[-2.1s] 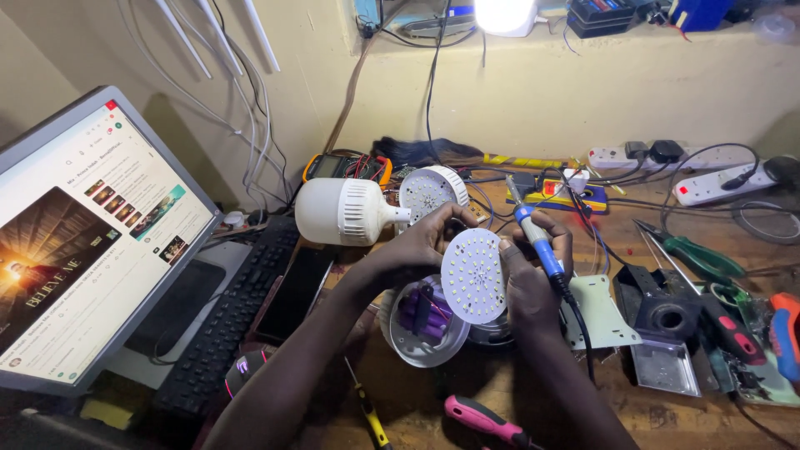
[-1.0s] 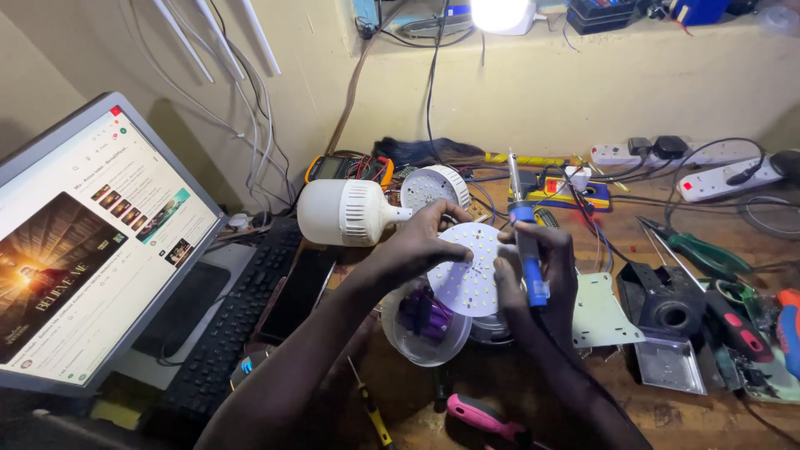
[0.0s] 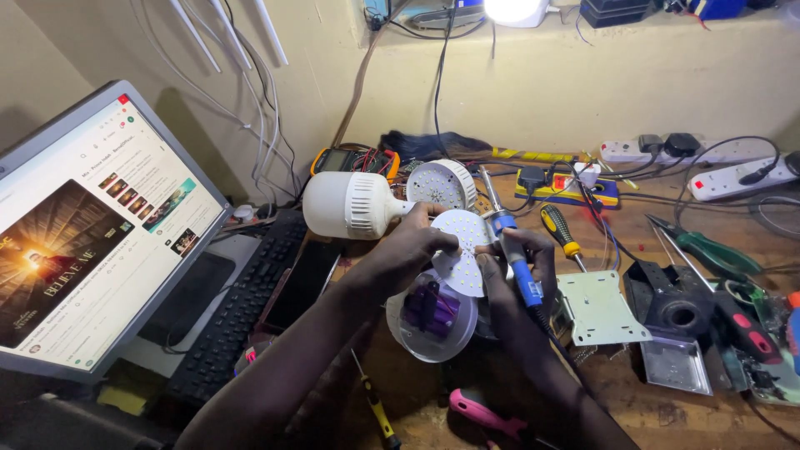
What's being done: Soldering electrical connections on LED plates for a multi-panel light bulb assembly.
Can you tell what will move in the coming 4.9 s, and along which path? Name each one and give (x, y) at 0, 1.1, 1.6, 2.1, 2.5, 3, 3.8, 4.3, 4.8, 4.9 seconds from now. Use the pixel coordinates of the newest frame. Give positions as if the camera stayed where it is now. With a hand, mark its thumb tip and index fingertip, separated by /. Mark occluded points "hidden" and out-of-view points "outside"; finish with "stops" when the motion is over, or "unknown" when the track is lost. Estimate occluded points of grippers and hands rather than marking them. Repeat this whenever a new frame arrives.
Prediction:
blue soldering iron: (512, 246) (517, 254) (531, 239) (531, 241) (525, 241) (551, 244) (555, 338) stops
left hand: (468, 253)/(454, 218) (482, 255)/(467, 219) (478, 254)/(461, 217) (494, 255)/(477, 227) (493, 254)/(476, 226) (483, 246)/(466, 224) (465, 243)/(459, 218) stops
right hand: (485, 256)/(509, 233) (479, 258)/(514, 239) (480, 254)/(537, 225) (474, 248)/(527, 217) (472, 248)/(521, 217) (511, 248)/(554, 223) (539, 328)/(544, 326) (528, 328)/(534, 325) (526, 330)/(532, 325) (531, 329)/(539, 326)

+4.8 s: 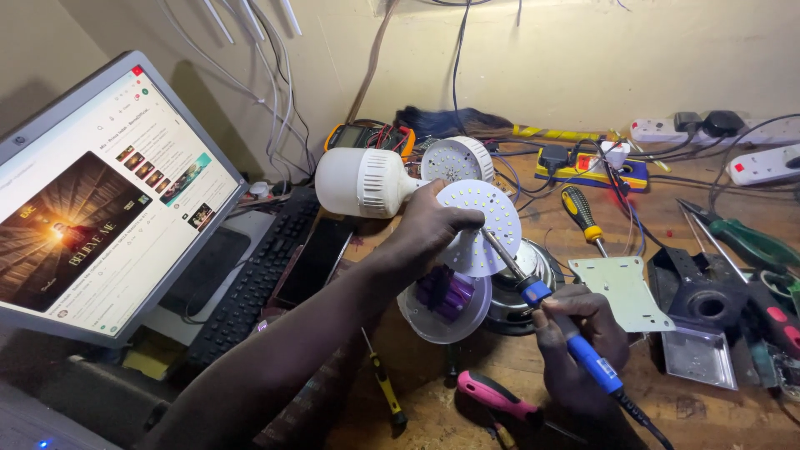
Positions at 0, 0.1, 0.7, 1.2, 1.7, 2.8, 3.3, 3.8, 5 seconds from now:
blue soldering iron: (562, 325) (568, 326) (564, 328) (559, 331) (553, 333) (563, 331) (556, 335) (551, 337) (564, 335)
right hand: (544, 314)/(549, 310) (548, 314)/(557, 311) (545, 318)/(549, 313) (542, 320)/(543, 316) (533, 322)/(536, 324) (544, 320)/(545, 315) (535, 323)/(540, 322) (531, 330)/(533, 324) (544, 324)/(549, 320)

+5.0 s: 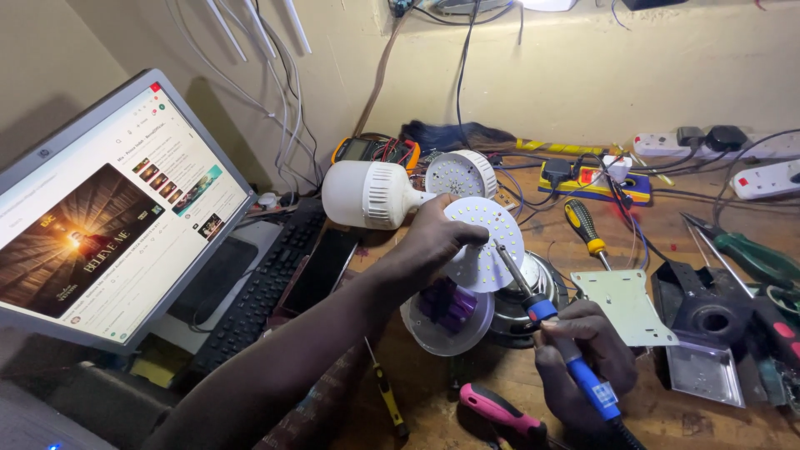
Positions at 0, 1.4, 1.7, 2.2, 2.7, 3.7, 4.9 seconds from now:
round white LED plate: (481, 244) (481, 250) (482, 251) (480, 246) (504, 261) (517, 279) (508, 275)
blue soldering iron: (565, 347) (591, 334) (588, 325) (541, 263) (568, 266) outside outside
left hand: (485, 239)/(478, 207) (459, 231)/(449, 224) (462, 229)/(481, 213) (457, 230)/(467, 217) (480, 249)/(482, 234) (489, 244)/(492, 232) (491, 243)/(503, 229)
right hand: (545, 337)/(549, 332) (569, 320)/(581, 318) (569, 312)/(581, 308) (508, 278)/(537, 244) (556, 283)/(564, 248) outside outside

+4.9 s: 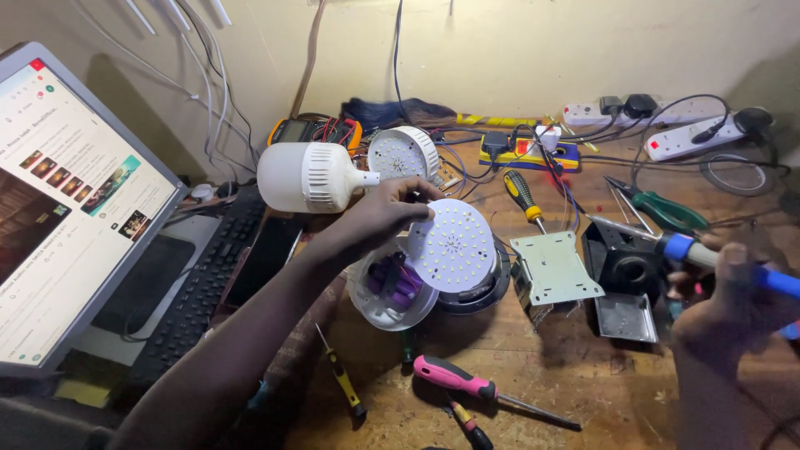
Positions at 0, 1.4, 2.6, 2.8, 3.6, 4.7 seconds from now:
round white LED plate: (450, 245) (456, 302) (438, 237) (433, 228) (406, 223) (402, 225)
blue soldering iron: (715, 260) (643, 317) stops
left hand: (431, 216)/(442, 201) (384, 239)/(396, 236) (361, 287)/(367, 276) (358, 287)/(368, 279) (368, 291)/(374, 285) (373, 287)/(374, 284)
right hand: (731, 245)/(719, 249) (500, 284)/(504, 263) (450, 215)/(442, 199) (453, 211)/(445, 193) (429, 213)/(422, 192) (427, 215)/(419, 188)

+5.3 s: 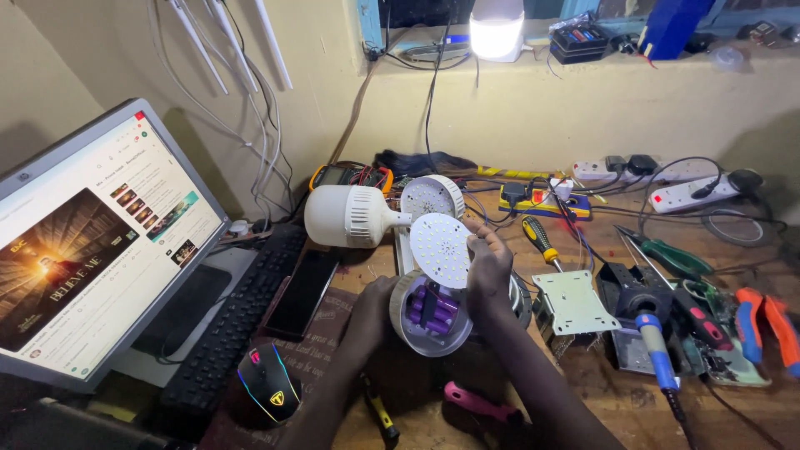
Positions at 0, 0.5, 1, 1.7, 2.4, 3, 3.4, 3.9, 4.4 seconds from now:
round white LED plate: (444, 250) (477, 260) (466, 267) (466, 270) stops
right hand: (466, 240)/(459, 222) (489, 246)/(476, 230) (486, 246)/(466, 221) (480, 244)/(462, 220) (481, 244)/(463, 221) (479, 242)/(468, 222) stops

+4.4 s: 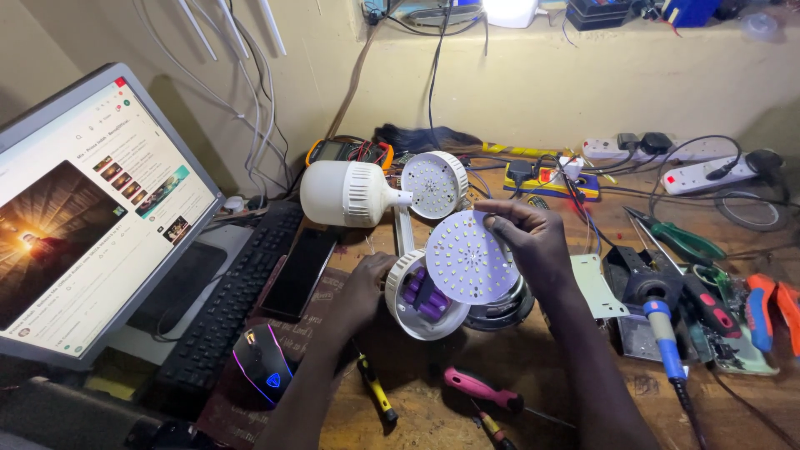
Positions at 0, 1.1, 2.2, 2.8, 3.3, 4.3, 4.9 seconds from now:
round white LED plate: (472, 257) (482, 240) (495, 287) stops
open white bulb housing: (428, 296) (431, 298) (426, 296) (432, 290) (430, 295) (432, 268) (432, 284)
purple battery pack: (426, 295) (426, 295) (420, 289) (430, 287) (423, 298) (436, 271) (428, 253)
right hand: (484, 223)/(476, 204) (504, 222)/(487, 198) (428, 318)/(431, 275) (426, 317)/(433, 272) (424, 315)/(423, 288) (441, 281)/(445, 265) (421, 245)/(415, 222)

